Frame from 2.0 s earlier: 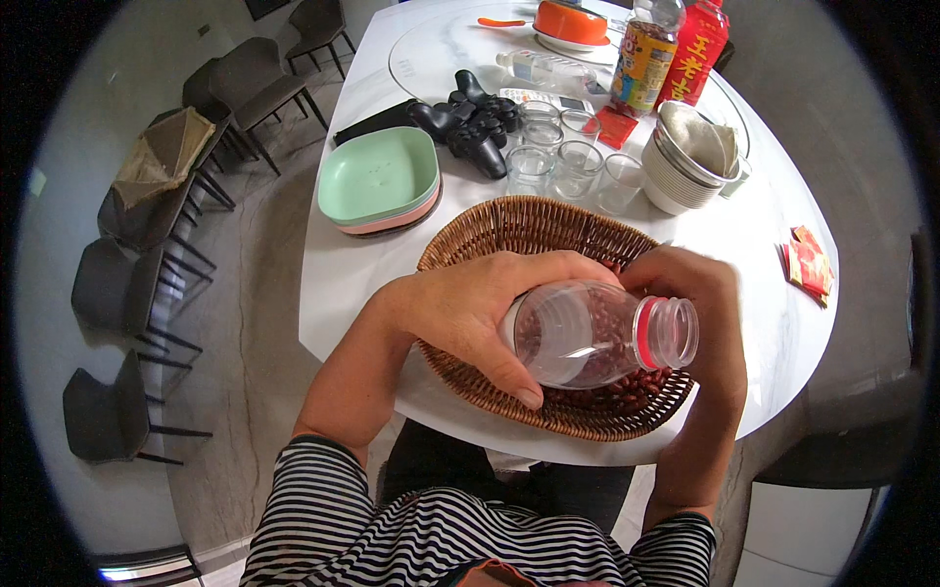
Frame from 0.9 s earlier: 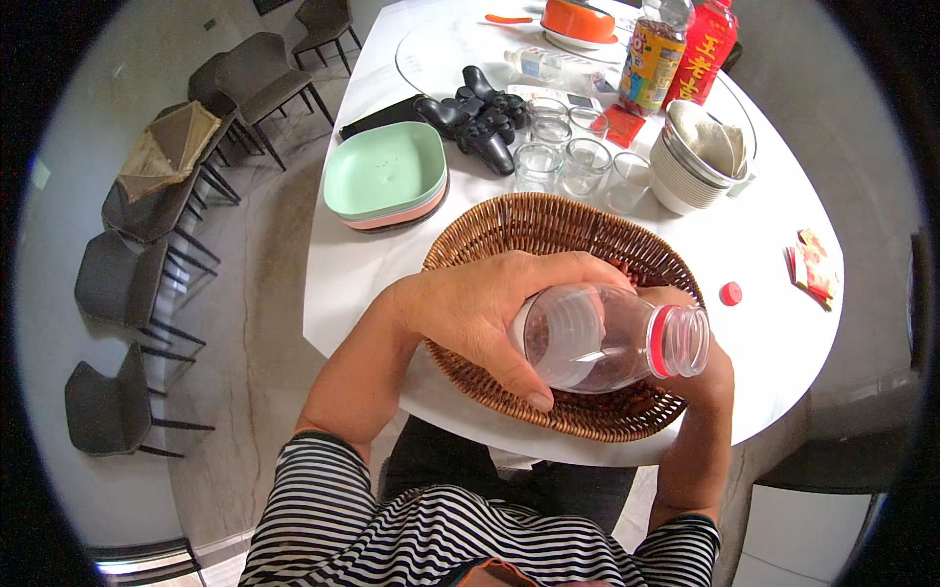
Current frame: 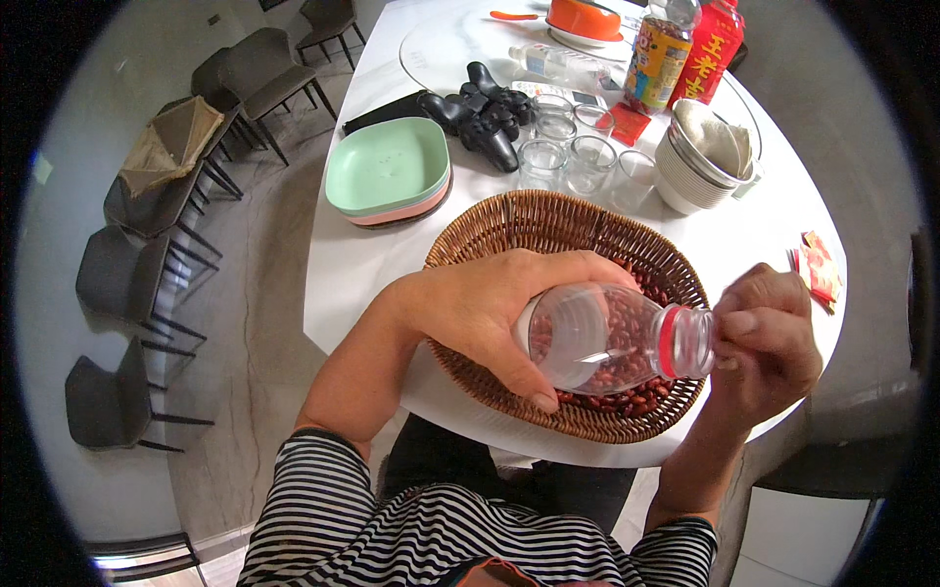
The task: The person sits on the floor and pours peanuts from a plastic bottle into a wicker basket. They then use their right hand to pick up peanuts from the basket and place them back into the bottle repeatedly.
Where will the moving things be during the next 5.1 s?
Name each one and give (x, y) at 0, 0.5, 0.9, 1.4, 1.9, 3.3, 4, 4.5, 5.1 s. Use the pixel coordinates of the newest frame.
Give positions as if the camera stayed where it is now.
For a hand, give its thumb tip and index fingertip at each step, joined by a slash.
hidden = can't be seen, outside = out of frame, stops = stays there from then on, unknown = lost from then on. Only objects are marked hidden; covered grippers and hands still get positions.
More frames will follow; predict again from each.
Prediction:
left hand: (541, 417)/(627, 290) (518, 427)/(622, 299) (533, 420)/(621, 291) (542, 421)/(629, 296) (542, 412)/(624, 288) stops
right hand: (687, 357)/(722, 318) (615, 345)/(622, 332) (646, 306)/(659, 286) (687, 387)/(727, 354) (622, 337)/(630, 315) (649, 307)/(651, 284) (755, 306)/(759, 273) (645, 297)/(646, 266) (601, 358)/(599, 338)

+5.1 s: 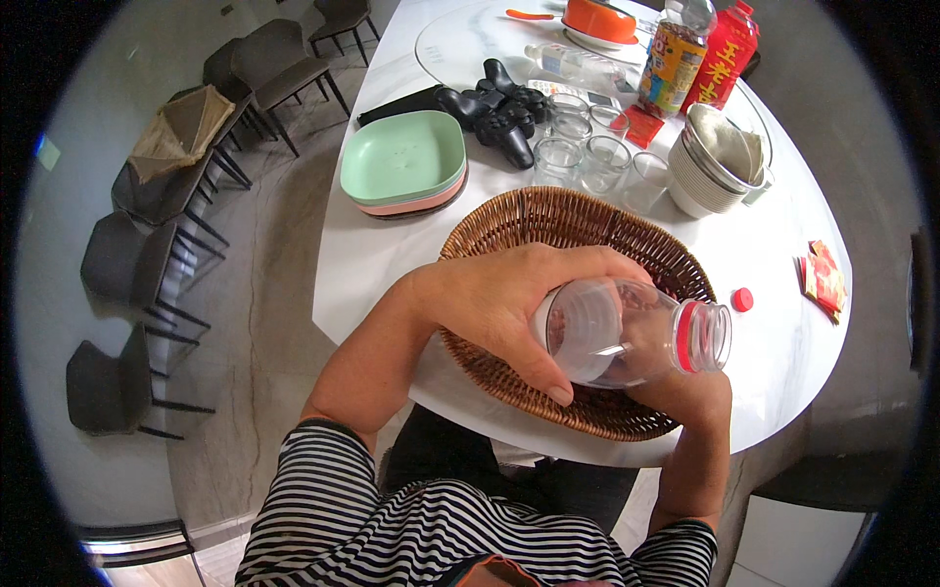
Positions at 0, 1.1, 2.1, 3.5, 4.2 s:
clear plastic bottle with red and white label: (623, 332) (623, 329) (628, 336) (537, 207) (540, 188)
left hand: (558, 404)/(645, 285) (558, 400)/(642, 284) (560, 409)/(648, 292) (574, 163)/(538, 76) (573, 168)/(530, 79)
right hand: (611, 357)/(610, 337) (624, 350)/(624, 317) (734, 342)/(753, 312) (665, 364)/(657, 345) (672, 362)/(678, 358)

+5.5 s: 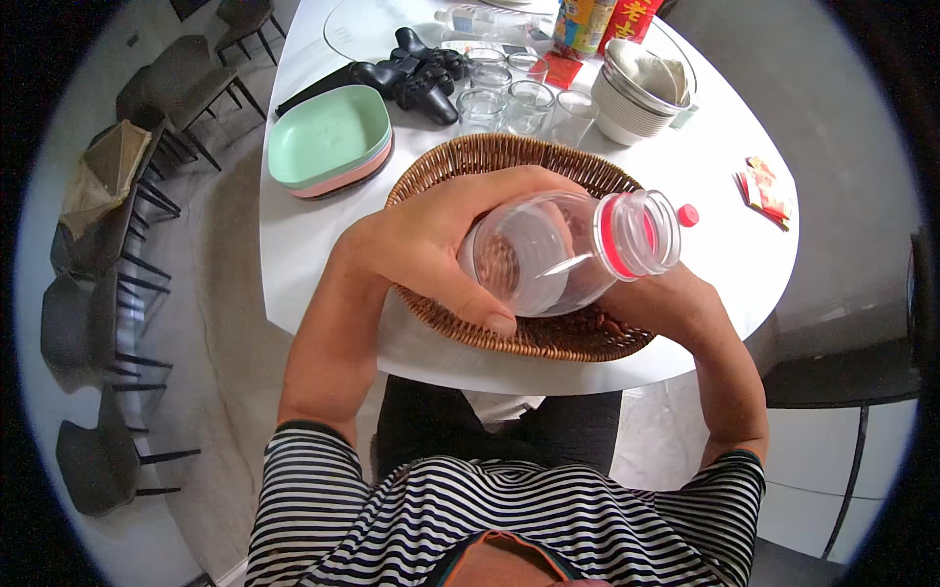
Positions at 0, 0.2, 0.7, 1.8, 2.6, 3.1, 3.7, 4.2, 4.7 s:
clear plastic bottle with red and white label: (555, 254) (554, 242) (550, 243) (544, 239) (576, 199) (712, 179) (773, 210) (708, 182) (725, 182)
left hand: (509, 335)/(579, 194) (520, 327)/(579, 189) (517, 327)/(574, 191) (513, 325)/(569, 188) (545, 318)/(564, 127) (534, 265)/(547, 233) (574, 306)/(580, 289) (737, 181)/(722, 120) (650, 147)/(642, 132)
right hand: (592, 270)/(578, 258) (615, 235)/(609, 217) (660, 195)/(664, 159) (640, 221)/(668, 181) (612, 224)/(544, 151) (780, 77)/(728, 45) (774, 216)/(728, 136) (675, 245)/(680, 126) (687, 234)/(716, 119)

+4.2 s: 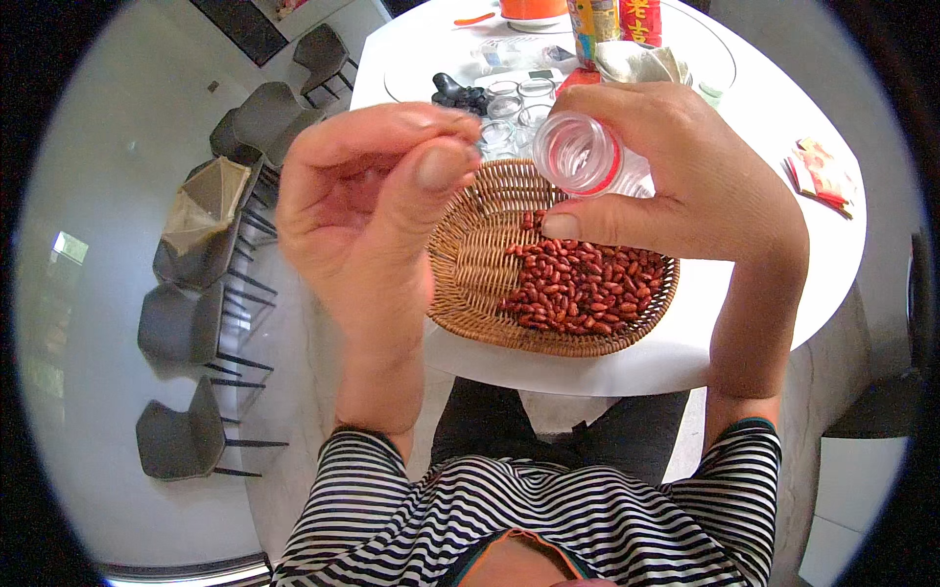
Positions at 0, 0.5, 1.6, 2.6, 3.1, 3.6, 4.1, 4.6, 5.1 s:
clear plastic bottle with red and white label: (599, 161) (606, 156) (625, 240) (637, 261) (633, 230) (627, 232) (610, 198) (625, 211) (584, 187)
left hand: (459, 163)/(426, 129) (500, 153)/(499, 142) (547, 252)/(515, 226) (594, 300)/(580, 281) (527, 218)/(523, 186) (586, 196)/(583, 158) (595, 173)/(605, 121) (514, 190)/(528, 104) (602, 288)/(552, 168)
right hand: (563, 231)/(560, 118) (568, 218)/(572, 98) (607, 300)/(603, 210) (615, 325)/(622, 229) (614, 281)/(620, 196) (609, 286)/(620, 203) (602, 231)/(622, 181) (603, 259)/(617, 177) (543, 272)/(526, 119)

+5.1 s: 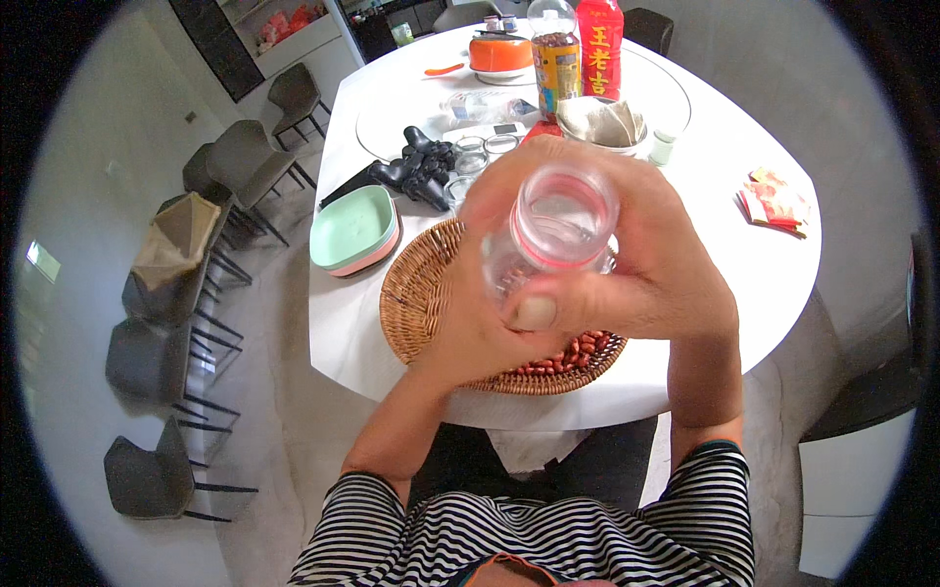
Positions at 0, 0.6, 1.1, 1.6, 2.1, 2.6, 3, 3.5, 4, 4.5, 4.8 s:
clear plastic bottle with red and white label: (543, 247) (513, 297) (490, 288) (492, 288) (486, 288) stops
left hand: (562, 330)/(515, 227) (500, 362)/(502, 263) (473, 349)/(487, 258) (472, 349)/(488, 257) (470, 351)/(486, 259) (464, 359)/(486, 262) stops
right hand: (513, 321)/(498, 197) (529, 310)/(518, 286) (534, 302)/(538, 291) (548, 245)/(550, 222) (503, 257)/(510, 223) (535, 291)/(541, 288) (543, 307)/(543, 304) (539, 232)/(544, 213) (554, 295)/(552, 285) (554, 211)/(554, 196) (518, 235)/(521, 221)

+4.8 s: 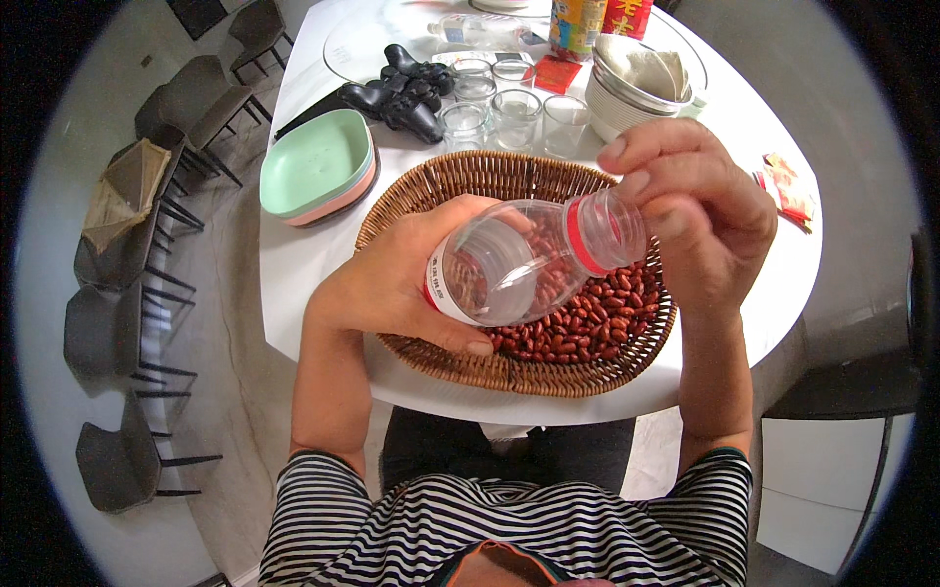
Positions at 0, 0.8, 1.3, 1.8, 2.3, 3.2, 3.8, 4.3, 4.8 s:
clear plastic bottle with red and white label: (517, 261) (524, 261) (531, 259) (533, 267) (529, 261) (445, 177) (488, 198) (519, 237) (523, 242)
left hand: (485, 349)/(521, 216) (490, 345)/(522, 217) (495, 342)/(526, 222) (495, 344)/(524, 222) (495, 342)/(522, 217) (476, 284)/(455, 151) (490, 302)/(486, 171) (495, 321)/(511, 202) (496, 323)/(516, 205)
right hand: (630, 204)/(630, 182) (628, 194)/(632, 171) (642, 202)/(665, 167) (746, 201)/(647, 127) (575, 276)/(574, 260) (522, 288)/(503, 241) (595, 301)/(581, 288) (668, 172)/(665, 155) (700, 174)/(670, 136)

